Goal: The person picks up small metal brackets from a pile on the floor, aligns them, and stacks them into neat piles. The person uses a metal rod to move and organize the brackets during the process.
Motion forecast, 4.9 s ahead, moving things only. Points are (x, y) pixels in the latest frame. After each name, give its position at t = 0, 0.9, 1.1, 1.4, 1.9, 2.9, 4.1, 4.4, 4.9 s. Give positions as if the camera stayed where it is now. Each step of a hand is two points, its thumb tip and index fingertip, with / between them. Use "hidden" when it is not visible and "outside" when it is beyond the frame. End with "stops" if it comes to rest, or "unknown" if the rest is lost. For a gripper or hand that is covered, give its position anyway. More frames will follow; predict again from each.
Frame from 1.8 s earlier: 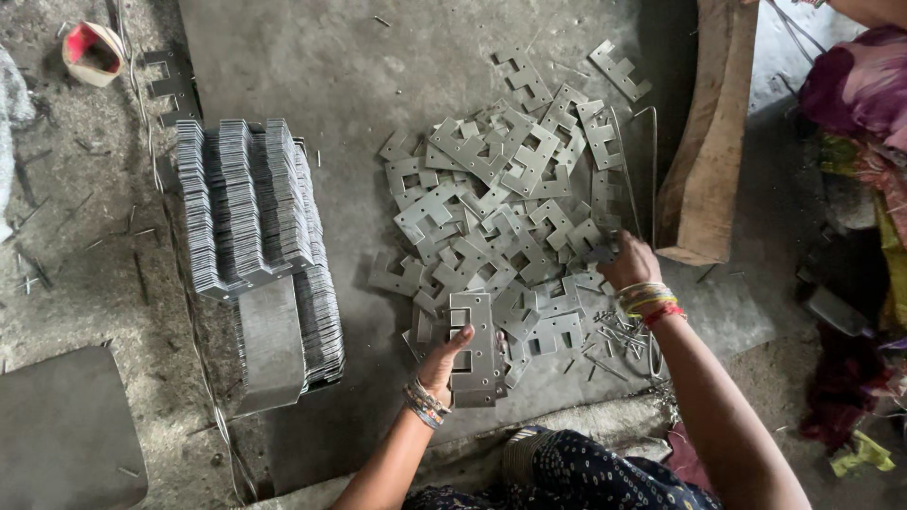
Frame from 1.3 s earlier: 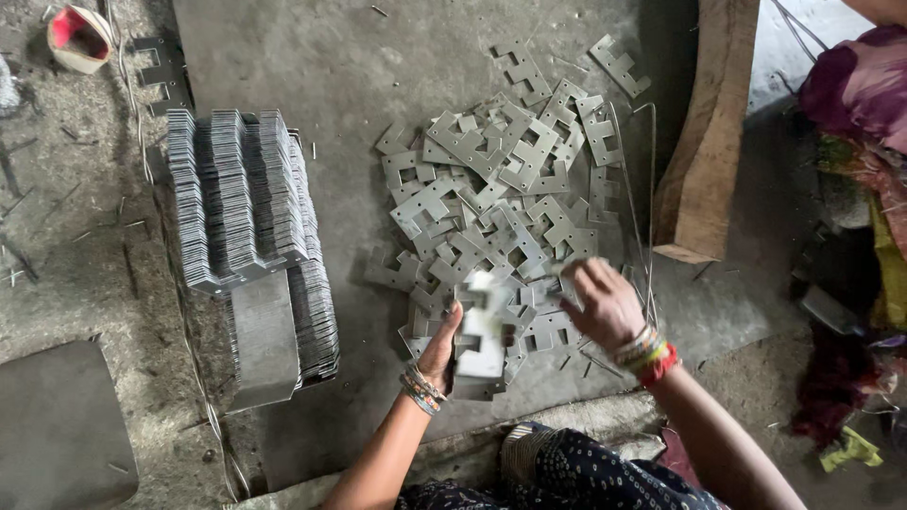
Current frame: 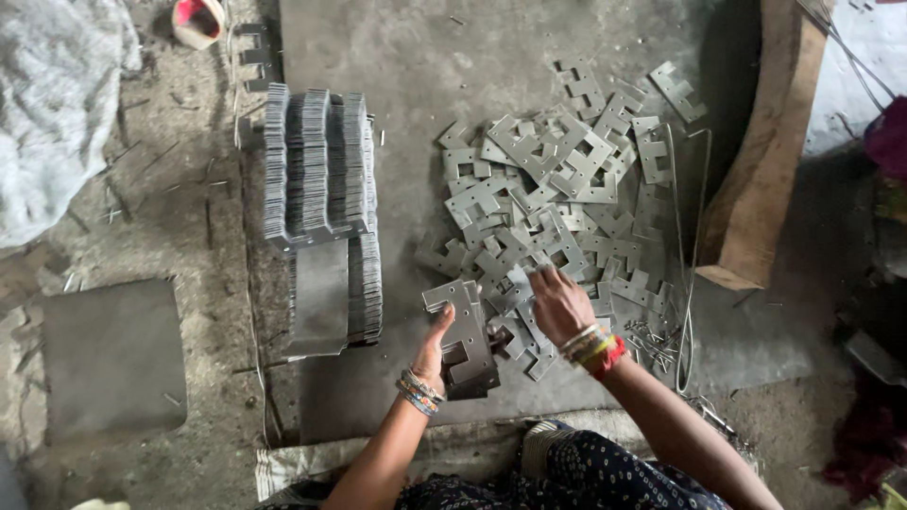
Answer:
bunch of E-shaped metal brackets: (463, 340) (454, 343) (458, 340) (451, 335) (473, 342) (480, 347) (488, 348) stops
left hand: (449, 309)/(474, 309) (434, 325)/(457, 316) (449, 323)/(464, 316) (437, 319)/(464, 317) (462, 322)/(474, 316) (473, 335)/(486, 330) (476, 323)/(493, 325) (481, 327)/(499, 330) (481, 335)/(490, 330)
right hand: (538, 300)/(532, 274) (519, 310)/(509, 285) (531, 297)/(507, 283) (538, 300)/(526, 278) (519, 317)/(544, 297) (532, 305)/(525, 283) (581, 338)/(570, 332) (632, 296)/(632, 261) (649, 302)/(650, 278)

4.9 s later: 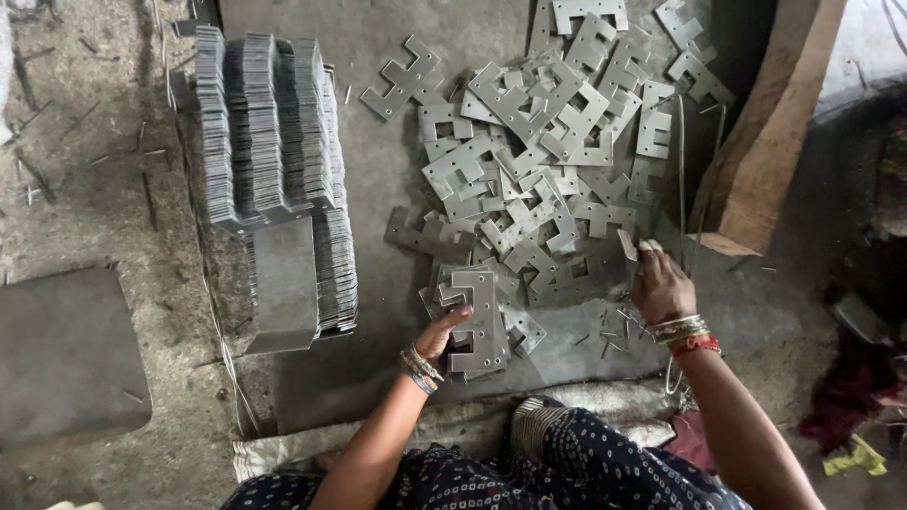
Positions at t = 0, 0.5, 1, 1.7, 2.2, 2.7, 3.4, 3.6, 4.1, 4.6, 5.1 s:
bunch of E-shaped metal brackets: (475, 322) (484, 325) (461, 324) (449, 319) (452, 323) (452, 325) (446, 313) (446, 309) (459, 306) (443, 262) (334, 265)
left hand: (465, 311)/(475, 304) (462, 301)/(482, 306) (450, 319)/(459, 314) (437, 308)/(443, 293) (443, 317)/(459, 313) (445, 319)/(455, 310) (434, 306)/(448, 299) (434, 302)/(447, 293) (450, 302)/(457, 286) (427, 308)/(432, 259) (304, 299)/(310, 263)
right hand: (642, 273)/(644, 248) (564, 303)/(548, 287) (540, 262)/(514, 230) (541, 278)/(542, 261) (527, 277)/(548, 251) (561, 267)/(558, 255) (489, 303)/(516, 275) (490, 303)/(514, 270) (502, 308)/(493, 280) (452, 306)/(473, 213) (322, 299)/(327, 245)

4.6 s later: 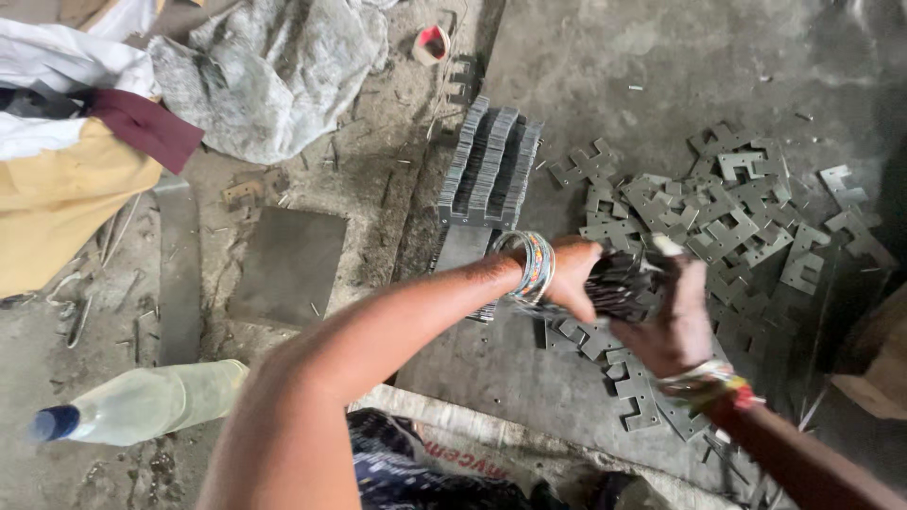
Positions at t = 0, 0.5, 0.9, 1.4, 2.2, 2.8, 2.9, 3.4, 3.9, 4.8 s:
bunch of E-shaped metal brackets: (618, 286) (514, 276) (490, 265) (477, 238) (487, 229) (487, 233) (487, 234) (486, 231) (482, 230) (494, 229)
left hand: (590, 319)/(603, 288) (481, 294)/(494, 271) (473, 287)/(466, 208) (451, 264)/(433, 211) (468, 264)/(449, 194) (465, 256)/(449, 198) (466, 254)/(449, 198) (465, 264)/(447, 193) (467, 260)/(448, 189) (497, 231)/(468, 149)
right hand: (613, 322)/(662, 249) (497, 296)/(521, 257) (507, 295)/(522, 260) (487, 271)/(532, 237) (496, 267)/(532, 223) (495, 259)/(527, 223) (496, 262)/(530, 229) (497, 263)/(542, 219) (481, 257)/(535, 212) (678, 334)/(681, 299)

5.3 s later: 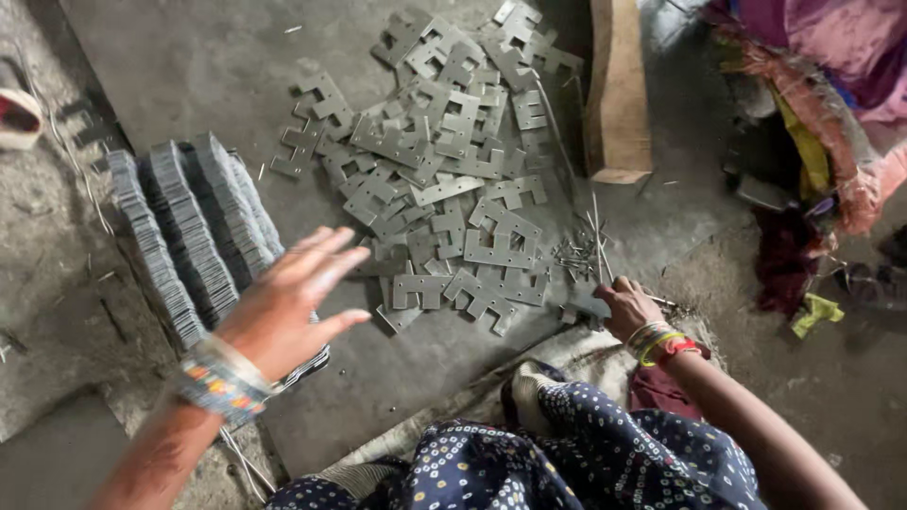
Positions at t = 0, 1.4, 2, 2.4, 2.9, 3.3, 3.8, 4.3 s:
small bunch of E-shaped metal brackets: hidden (435, 310) (437, 312) (432, 307) (453, 315) (438, 324) stops
left hand: (365, 319)/(362, 248) (411, 298)/(419, 285) (404, 299)/(418, 292) (405, 293)/(434, 285) (414, 295)/(452, 299) (398, 304)/(440, 294) stops
right hand: (602, 315)/(597, 293) (503, 253)/(502, 220) (506, 301)/(504, 270) (528, 275)/(521, 243) (510, 263)/(493, 234) (511, 259)/(517, 234) (510, 262)/(519, 248) (550, 335)/(549, 332)

